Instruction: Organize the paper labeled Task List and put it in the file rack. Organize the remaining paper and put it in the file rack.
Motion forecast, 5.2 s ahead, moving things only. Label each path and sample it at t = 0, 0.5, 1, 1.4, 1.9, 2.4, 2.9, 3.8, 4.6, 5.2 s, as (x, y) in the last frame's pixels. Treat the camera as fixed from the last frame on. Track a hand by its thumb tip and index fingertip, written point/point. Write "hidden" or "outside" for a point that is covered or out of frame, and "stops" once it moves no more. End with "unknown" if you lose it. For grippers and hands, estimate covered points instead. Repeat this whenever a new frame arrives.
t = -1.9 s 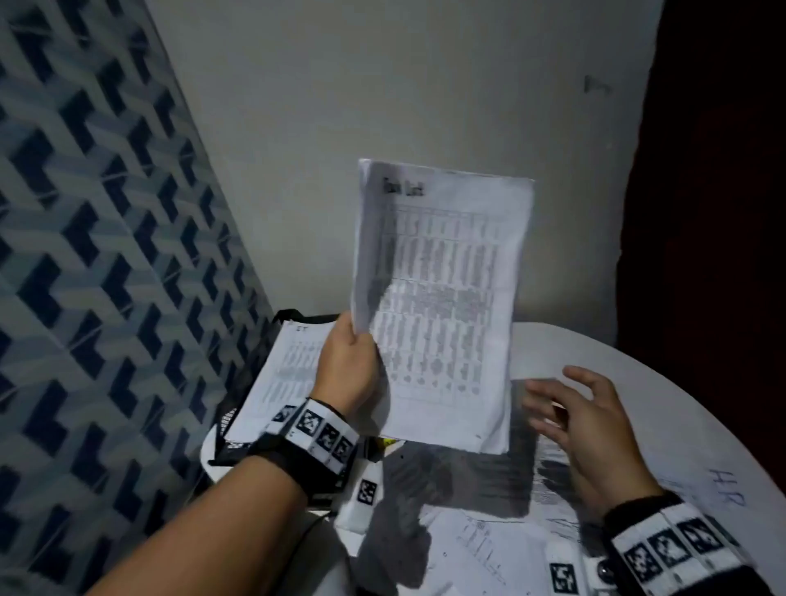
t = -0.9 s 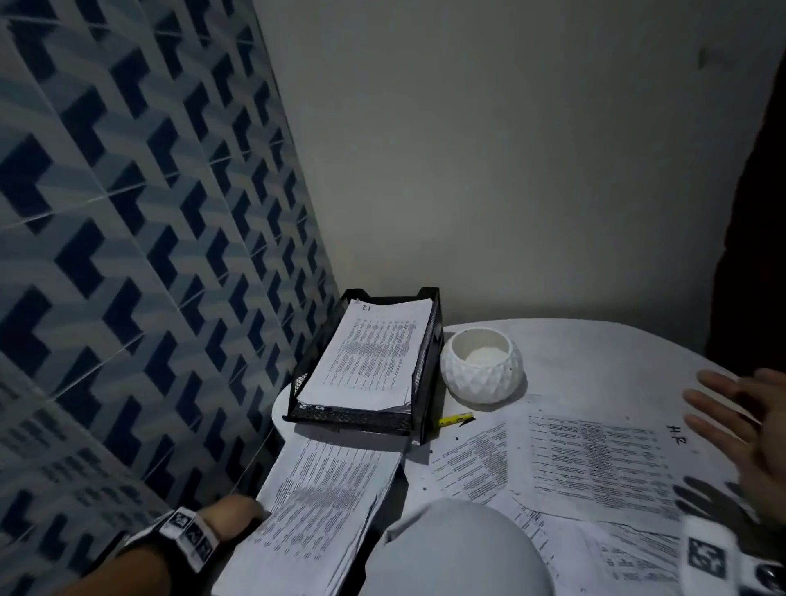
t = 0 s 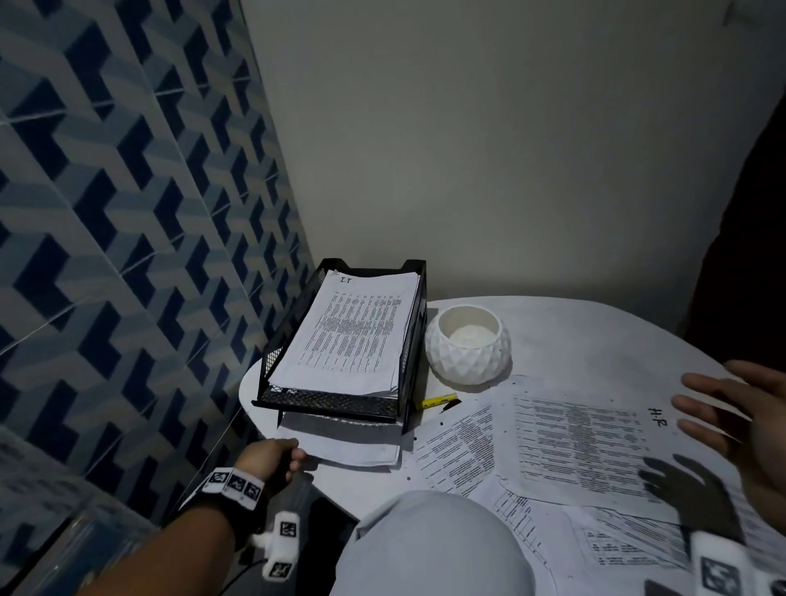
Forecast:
sheet marked H.R in black: (583, 449) (583, 449) (583, 449) (583, 449) (602, 434) (615, 429) (551, 370) (609, 400) (548, 381) (504, 337)
sheet marked H.R in blue: (783, 495) (783, 495) (783, 495) (783, 495) (783, 495) (783, 495) (672, 504) (697, 326) (601, 292) (541, 244)
sheet marked I.T.: (626, 538) (626, 538) (626, 538) (626, 538) (626, 538) (626, 538) (626, 538) (626, 538) (642, 489) (713, 373)
left hand: (291, 450)/(292, 458) (307, 444)/(312, 440) (531, 253)/(549, 259) (560, 444)/(557, 446) (542, 421)/(540, 412) (552, 390)/(548, 385) (504, 354)/(500, 357) (529, 361)/(536, 363) (491, 347)/(488, 318) (470, 329)/(474, 327)
right hand: (759, 405)/(713, 351) outside outside (726, 492)/(722, 497) (704, 469)/(685, 458) (705, 416)/(698, 403) (759, 532)/outside (745, 371)/(733, 368) (756, 544)/(783, 538) outside

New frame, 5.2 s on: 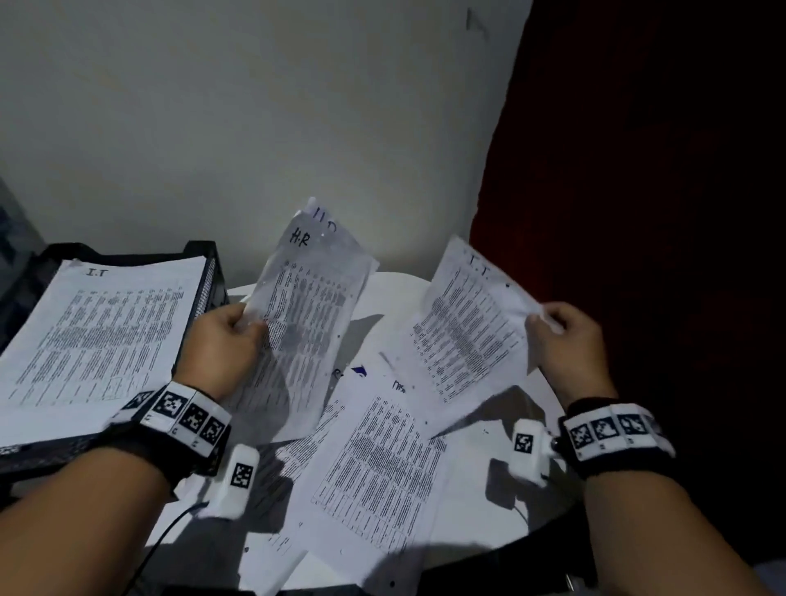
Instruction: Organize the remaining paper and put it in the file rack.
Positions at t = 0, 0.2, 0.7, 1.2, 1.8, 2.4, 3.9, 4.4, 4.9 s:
sheet marked H.R in black: (295, 326) (306, 324) (338, 303) (356, 322) (345, 330) (300, 296) (204, 249) (144, 217) (173, 216)
sheet marked H.R in blue: (322, 221) (350, 221) (404, 232) (415, 267) (398, 277) (375, 253) (353, 201) (242, 161) (275, 179)
sheet marked I.T.: (464, 334) (467, 341) (404, 380) (390, 429) (379, 413) (343, 360) (329, 338) (264, 290) (271, 288)
sheet marked Admin: (378, 473) (378, 473) (378, 473) (378, 473) (378, 473) (378, 473) (395, 461) (342, 365) (337, 352)
sheet marked H.R in black: (301, 461) (301, 461) (301, 461) (301, 461) (301, 461) (301, 461) (301, 461) (301, 461) (316, 473)
left hand: (262, 320)/(267, 317) (271, 315)/(277, 316) (314, 337)/(326, 326) (335, 358)/(352, 364) (341, 371)/(343, 367) (295, 343)/(289, 354) (284, 317)/(277, 319) (222, 286)/(196, 277) (237, 285)/(220, 293)
right hand: (532, 319)/(530, 325) (531, 304)/(527, 304) (502, 317)/(505, 317) (451, 356)/(448, 354) (444, 358)/(439, 350) (457, 390)/(466, 383) (434, 319)/(415, 294) (412, 422)/(441, 412) (395, 440)/(410, 407)

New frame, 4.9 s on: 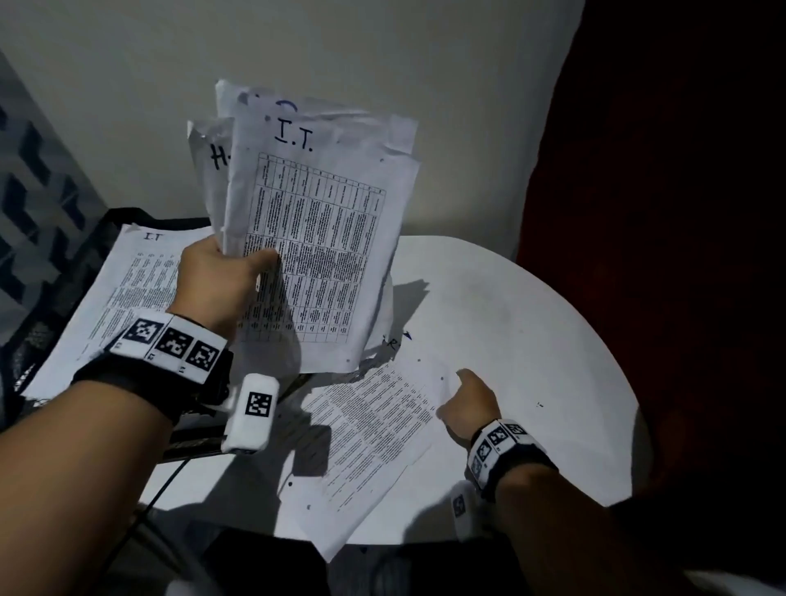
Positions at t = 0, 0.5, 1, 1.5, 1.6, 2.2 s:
sheet marked H.R in black: (211, 166) (187, 148) (342, 213) (360, 240) hidden hidden
sheet marked H.R in blue: (313, 113) (331, 59) (465, 159) (473, 179) hidden hidden
sheet marked I.T.: (313, 246) (335, 253) (437, 322) (475, 311) (463, 354) (441, 349)
sheet marked Admin: (383, 313) (440, 342) hidden hidden hidden hidden
left hand: (279, 243)/(263, 251) (285, 245)/(278, 243) (373, 296)/(364, 282) (388, 323)/(394, 282) (389, 338)/(395, 280) (379, 363)/(379, 330)
right hand: (442, 408)/(458, 375) (591, 272)/(587, 263) (588, 256)/(546, 254) (538, 330)/(543, 309) (538, 356)/(540, 318) (497, 386)/(494, 347)

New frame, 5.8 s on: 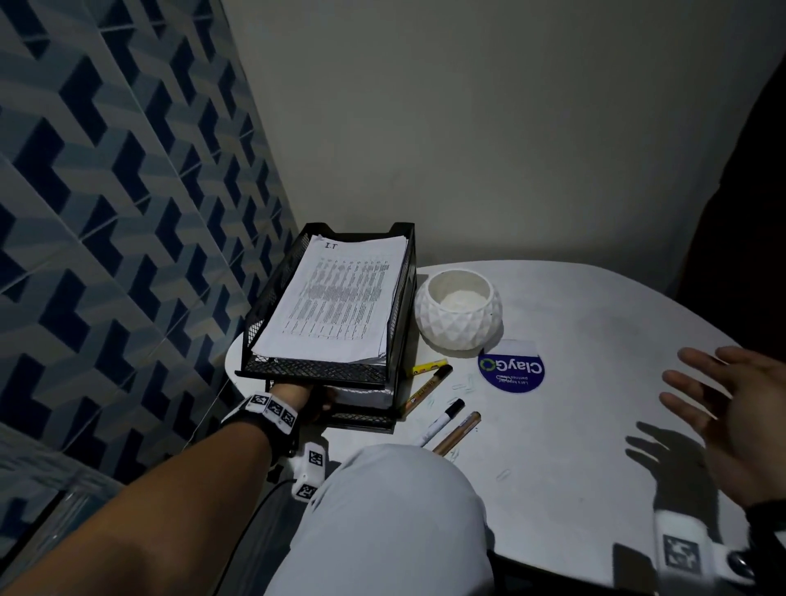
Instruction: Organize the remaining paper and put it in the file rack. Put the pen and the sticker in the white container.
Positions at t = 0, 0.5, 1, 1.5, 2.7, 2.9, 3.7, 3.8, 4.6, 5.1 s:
white faceted container: (458, 310) (458, 310) (458, 310) (465, 306) (568, 350) (567, 350) (534, 384) (532, 403) (556, 380) (553, 384)
white and brown pen pair: (450, 429) (450, 429) (450, 429) (450, 429) (464, 419) (458, 416) (479, 272) (514, 303) (564, 370) (562, 376)
yellow and brown pen pair: (425, 380) (425, 380) (425, 380) (425, 380) (425, 380) (425, 380) (425, 380) (425, 380) (425, 380) (444, 371)
left hand: (323, 388)/(324, 391) (259, 415)/(254, 423) (487, 277)/(492, 279) (463, 340)/(466, 313) (475, 425)/(453, 415) (456, 434)/(443, 420) (494, 285)/(496, 282) (525, 318)/(529, 310) (454, 338)/(466, 330) (449, 379)/(437, 352)
right hand: (717, 368)/(716, 345) (708, 367)/(708, 349) (728, 358)/(724, 344) (633, 349)/(624, 341) (570, 411)/(604, 377) (569, 408)/(602, 375) (550, 438)/(571, 397) (537, 456)/(555, 409) (568, 427)/(592, 389) (574, 432)/(588, 399)

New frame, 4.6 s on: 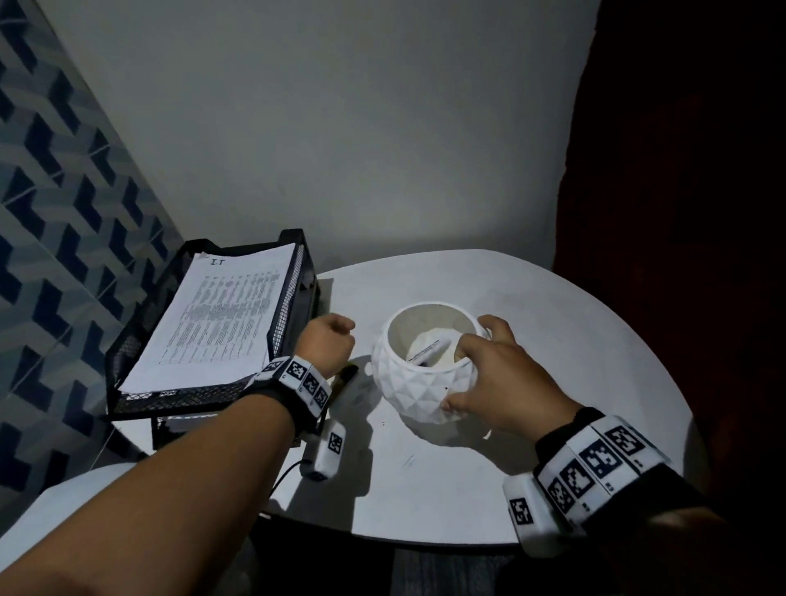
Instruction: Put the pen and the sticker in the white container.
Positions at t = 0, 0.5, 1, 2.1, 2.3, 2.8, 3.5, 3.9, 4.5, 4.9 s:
white faceted container: (427, 362) (427, 367) (419, 377) (430, 373) (441, 357) (432, 368) (425, 381) (432, 382) (432, 379) (454, 364)
white and brown pen pair: (429, 353) (431, 357) (420, 366) hidden hidden hidden hidden hidden hidden hidden
yellow and brown pen pair: (343, 379) (351, 371) (347, 358) (436, 358) (450, 348) (439, 354) (431, 369) (439, 369) (442, 367) (465, 354)
left hand: (345, 338)/(356, 328) (353, 379)/(341, 354) (358, 375)/(352, 364) (435, 328)/(431, 269) (361, 325)/(373, 301) (383, 411)/(390, 379) (352, 446)/(356, 450) (365, 421)/(362, 435) (394, 323)/(402, 320) (366, 327)/(384, 315)
right hand: (442, 405)/(457, 365) (450, 408)/(456, 375) (445, 417)/(452, 384) (446, 410)/(455, 377) (459, 401)/(466, 367) (453, 410)/(460, 381) (447, 428)/(456, 396) (455, 426)/(465, 396) (455, 422)/(464, 386) (473, 408)/(482, 375)

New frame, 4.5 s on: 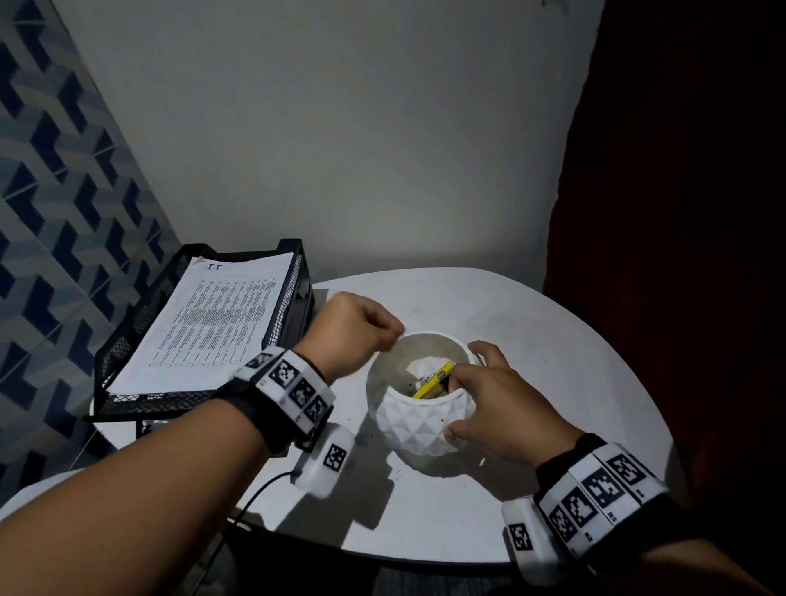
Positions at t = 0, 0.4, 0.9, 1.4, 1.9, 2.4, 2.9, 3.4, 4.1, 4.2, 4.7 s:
white faceted container: (424, 393) (446, 379) (485, 360) (466, 365) (463, 369) (458, 375) (428, 392) (434, 395) (435, 397) (437, 394) (429, 395)
yellow and brown pen pair: (434, 381) (457, 369) (498, 351) (477, 356) (471, 360) (468, 364) (436, 381) stops
left hand: (389, 336)/(397, 333) (361, 339)/(379, 327) (406, 424)/(405, 387) (401, 420)/(396, 434) (402, 422)/(393, 433) (374, 388)/(372, 398) (394, 348)/(408, 346) (360, 464)/(365, 449) (358, 442)/(360, 449) (359, 428)/(362, 434) (407, 355)/(420, 353)
right hand: (444, 436)/(455, 401) (462, 423)/(473, 391) (496, 400)/(511, 372) (480, 401)/(490, 374) (477, 408)/(486, 378) (473, 415)/(482, 382) (448, 432)/(453, 394) stops

